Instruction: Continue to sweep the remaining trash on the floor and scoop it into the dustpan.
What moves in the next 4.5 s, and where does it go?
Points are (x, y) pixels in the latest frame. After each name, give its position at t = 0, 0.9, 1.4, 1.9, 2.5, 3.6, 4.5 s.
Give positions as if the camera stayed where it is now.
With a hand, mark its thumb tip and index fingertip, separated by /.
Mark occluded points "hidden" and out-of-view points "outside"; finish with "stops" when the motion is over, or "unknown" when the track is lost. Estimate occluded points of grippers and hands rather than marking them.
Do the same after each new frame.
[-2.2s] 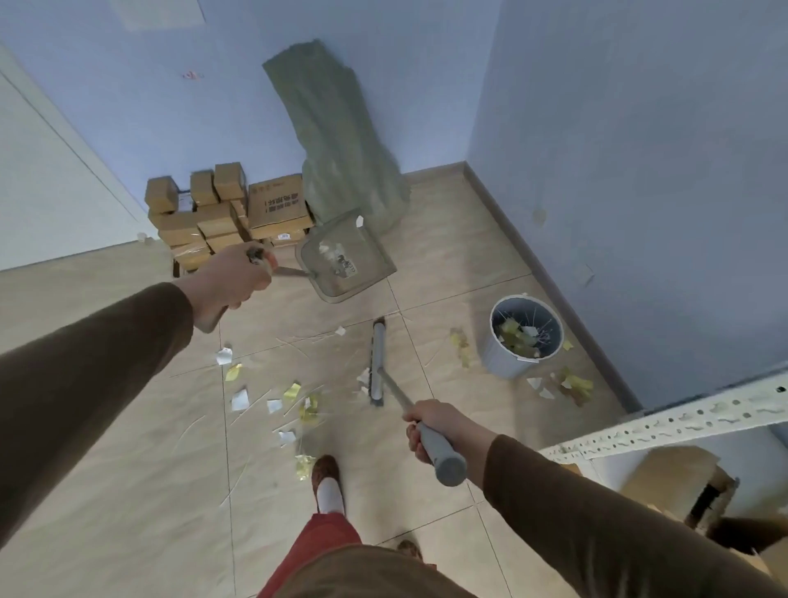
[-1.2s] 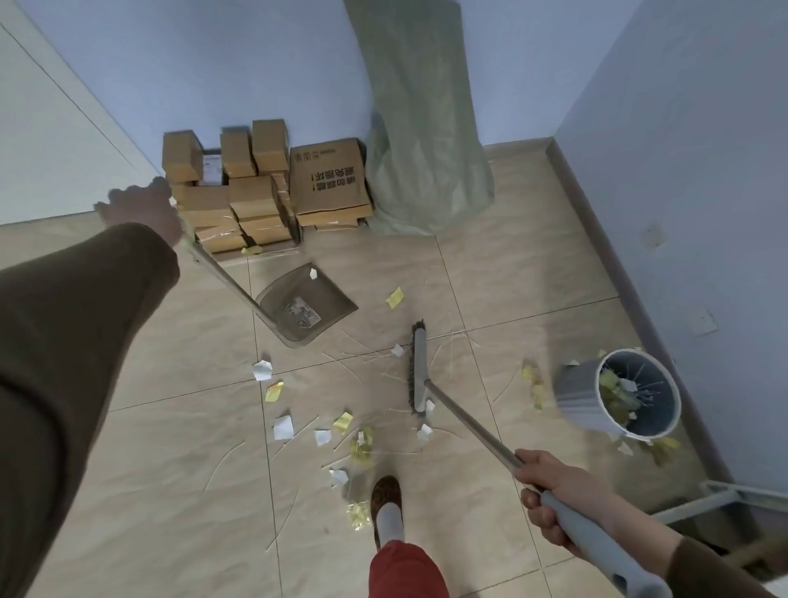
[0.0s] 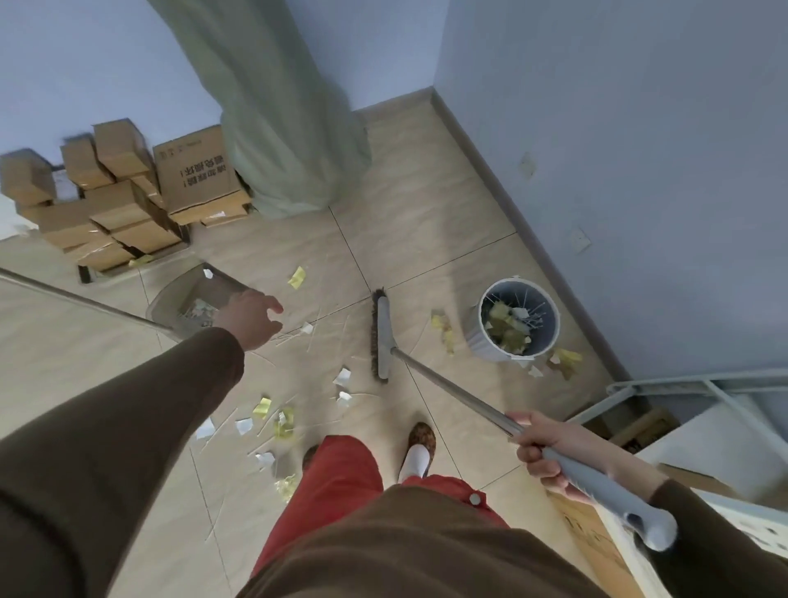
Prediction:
grey broom: (449, 388) (530, 301) (587, 271) (598, 383) (476, 486) (472, 554) (469, 501)
left hand: (279, 324)/(280, 313) (352, 298)/(351, 288) (387, 325)/(390, 315) (383, 351)/(388, 340) (334, 430)/(339, 417) (278, 485)/(284, 468) (291, 475)/(296, 459)
right hand: (513, 439)/(501, 416) (583, 335)/(567, 322) (651, 294)/(635, 286) (613, 437)/(606, 424) (481, 538)/(473, 539) (496, 595)/outside (520, 559)/(510, 563)

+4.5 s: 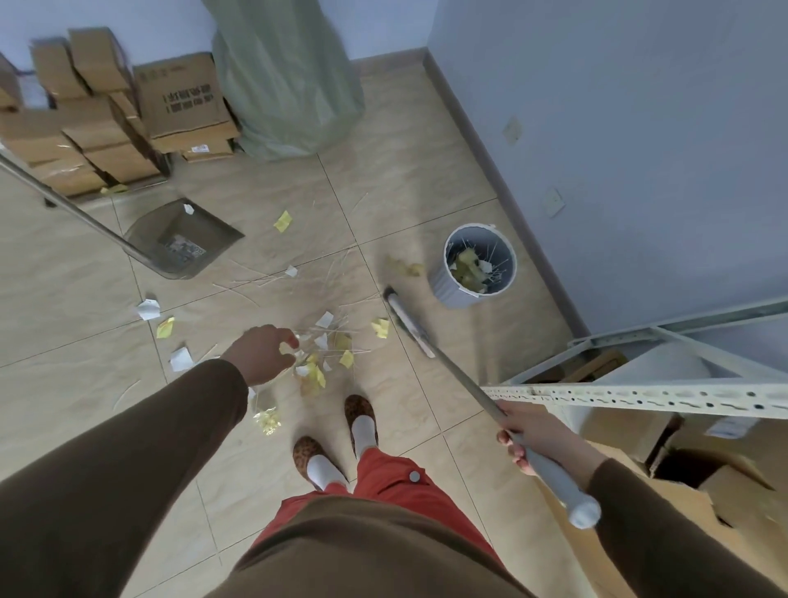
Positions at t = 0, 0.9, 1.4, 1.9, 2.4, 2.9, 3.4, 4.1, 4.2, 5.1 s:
grey broom: (458, 374) (392, 307) (387, 172) (336, 280) (373, 305) (333, 436) (254, 497) (246, 513) (221, 552) outside
pile of yellow and white paper scraps: (315, 360) (315, 360) (315, 360) (315, 360) (315, 360) (315, 360) (232, 395) (180, 387) stops
left hand: (293, 355)/(296, 344) (271, 346)/(272, 336) (248, 336)/(255, 321) (248, 355)/(251, 345) (224, 395)/(227, 381) (164, 498)/(171, 478) (96, 570)/(105, 547) (76, 577)/(86, 551) (76, 578)/(86, 552) outside
right hand: (500, 416)/(492, 420) (429, 344)/(416, 329) (372, 199)/(371, 208) (378, 318)/(366, 312) (399, 356)/(393, 340) (363, 496)/(361, 473) (217, 537)/(228, 514) (297, 572)/(302, 529) outside/(303, 545) outside

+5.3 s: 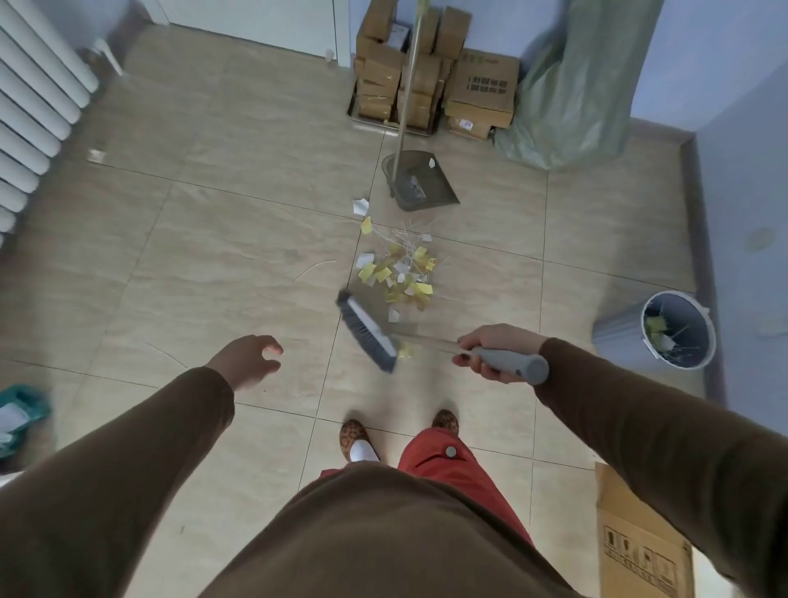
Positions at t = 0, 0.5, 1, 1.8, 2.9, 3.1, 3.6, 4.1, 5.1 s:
grey broom: (428, 342) (314, 301) (405, 209) (397, 155) (531, 157) (536, 164) (485, 229) (503, 284) (553, 306)
long-handled dustpan: (416, 183) (416, 183) (416, 183) (416, 183) (441, 99) (440, 117) (397, 234) (372, 329) (397, 310)
pile of yellow and white paper scraps: (399, 273) (399, 273) (407, 239) (410, 296) stops
left hand: (274, 364)/(278, 353) (272, 329)/(276, 320) (292, 248)/(295, 242) (335, 77)/(329, 66) (397, 21)/(389, 26) (364, 30)/(358, 43) (314, 142)/(304, 153) (303, 254)/(299, 262) (363, 241)/(355, 249)
right hand: (463, 348)/(457, 353) (357, 318)/(352, 325) (426, 227)/(424, 229) (410, 181)/(400, 183) (549, 191)/(546, 187) (549, 204)/(541, 196) (513, 265)/(500, 262) (556, 329)/(542, 315) (623, 362)/(605, 339)

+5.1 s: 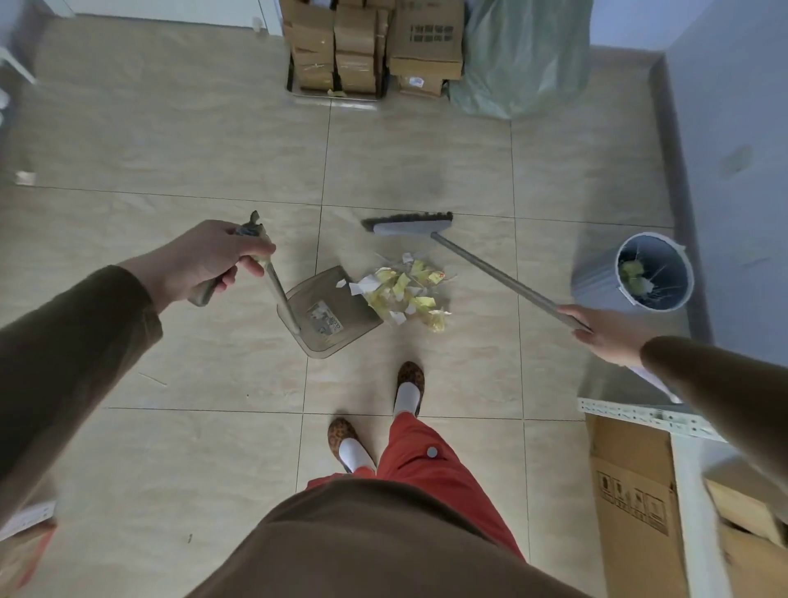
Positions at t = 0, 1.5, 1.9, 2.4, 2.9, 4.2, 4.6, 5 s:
grey broom: (505, 279) (453, 369) (423, 372) (464, 292) (437, 304) (476, 369) (493, 382) (495, 407)
long-handled dustpan: (324, 316) (356, 349) (360, 351) (346, 328) (350, 311) (336, 323) (311, 341) (289, 353)
pile of yellow and white paper scraps: (404, 292) (402, 318) (371, 326) (358, 300) (355, 300) (341, 326) (318, 341) (294, 354)
left hand: (271, 249)/(266, 258) (330, 273)/(321, 284) (326, 291)/(322, 295) (288, 269)/(285, 276) (281, 240)/(278, 248) (264, 304)/(264, 304) (244, 306)/(244, 309) (225, 309)/(219, 310)
right hand: (579, 330)/(562, 306) (450, 412)/(452, 397) (436, 408)/(443, 415) (474, 342)/(476, 323) (478, 339)/(467, 326) (536, 437)/(519, 403) (550, 445)/(539, 414) (545, 456)/(533, 432)

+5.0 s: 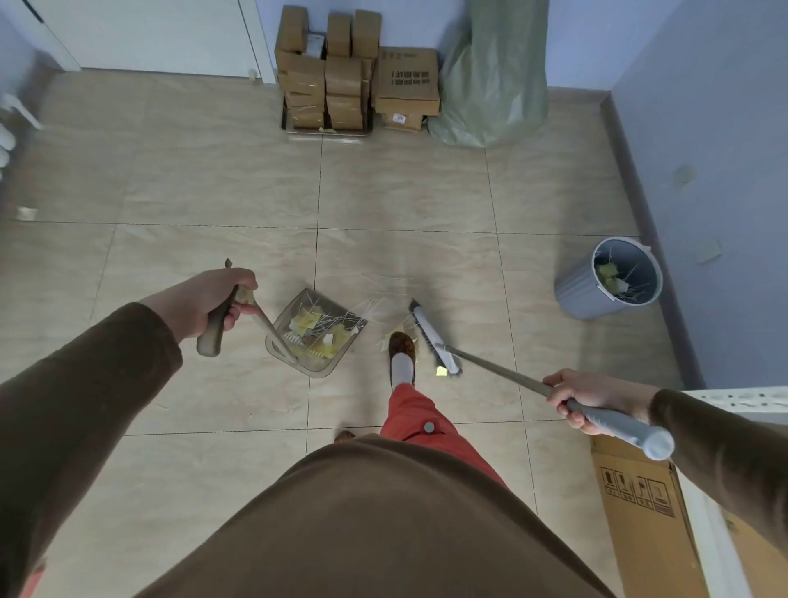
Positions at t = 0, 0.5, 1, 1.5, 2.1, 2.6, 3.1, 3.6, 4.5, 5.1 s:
grey broom: (502, 371) (509, 314) (488, 251) (532, 362) (512, 295) (437, 351) (437, 311) (452, 324) (515, 330) (515, 328)
long-handled dustpan: (311, 334) (321, 298) (322, 312) (322, 334) (319, 327) (305, 359) (338, 344) (387, 323) (378, 235) (572, 191)
pile of yellow and white paper scraps: (318, 333) (330, 290) (331, 306) (328, 332) (326, 323) (314, 356) (351, 339) (403, 315) (385, 234) (603, 190)
left hand: (256, 290)/(249, 294) (265, 226)/(261, 236) (265, 254)/(260, 265) (248, 301)/(243, 306) (249, 297)/(245, 302) (240, 331)/(237, 334) (286, 319)/(283, 323) (344, 278)/(341, 284) (328, 271)/(330, 261) (445, 234)/(465, 220)
right hand: (552, 406)/(538, 390) (579, 326)/(562, 322) (524, 282)/(517, 272) (612, 399)/(589, 383) (566, 320)/(552, 313) (412, 376)/(407, 368) (445, 348)/(445, 340) (487, 361)/(475, 347) (555, 376)/(553, 368) (522, 343)/(528, 345)

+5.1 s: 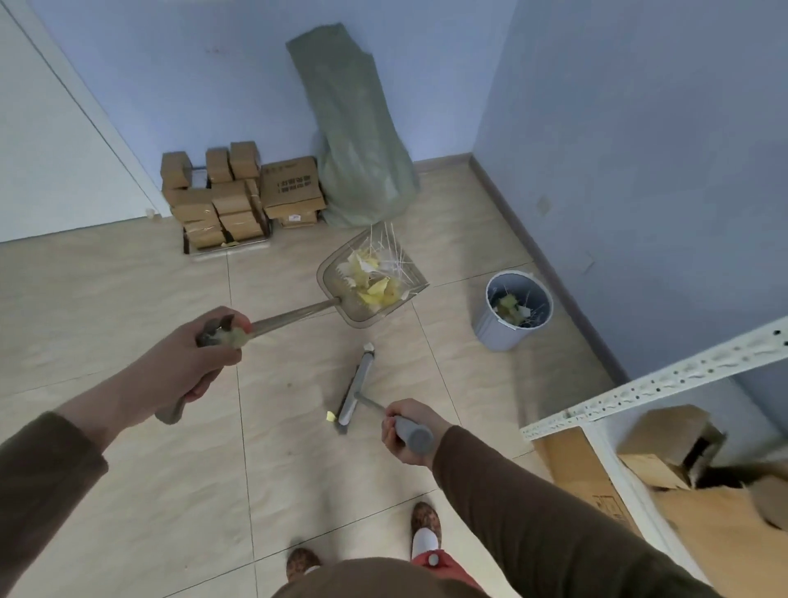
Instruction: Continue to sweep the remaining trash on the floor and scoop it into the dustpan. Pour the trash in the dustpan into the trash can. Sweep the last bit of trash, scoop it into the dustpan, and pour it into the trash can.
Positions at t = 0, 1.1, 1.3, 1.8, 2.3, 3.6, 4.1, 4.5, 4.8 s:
grey broom: (372, 404) (435, 411) (436, 410) (443, 399) (455, 348) (405, 260) (454, 233) (442, 298) (439, 314)
long-handled dustpan: (367, 279) (529, 261) (528, 260) (530, 219) (367, 221) (302, 286) stops
pile of yellow and white paper scraps: (372, 279) (584, 286) (519, 308) stops
left hand: (237, 356)/(250, 339) (449, 354)/(471, 344) (452, 351)/(472, 343) (439, 316)/(466, 302) (318, 195)/(329, 188) (239, 187)/(232, 162) (333, 272)/(329, 267) (342, 305)/(339, 301) (332, 321)/(332, 317)
right hand: (383, 417)/(387, 418) (442, 439)/(441, 446) (443, 438)/(443, 444) (451, 420)/(453, 425) (481, 357)/(485, 368) (435, 285)/(433, 278) (473, 256)/(467, 253) (486, 331)/(473, 325) (495, 338)/(476, 328)

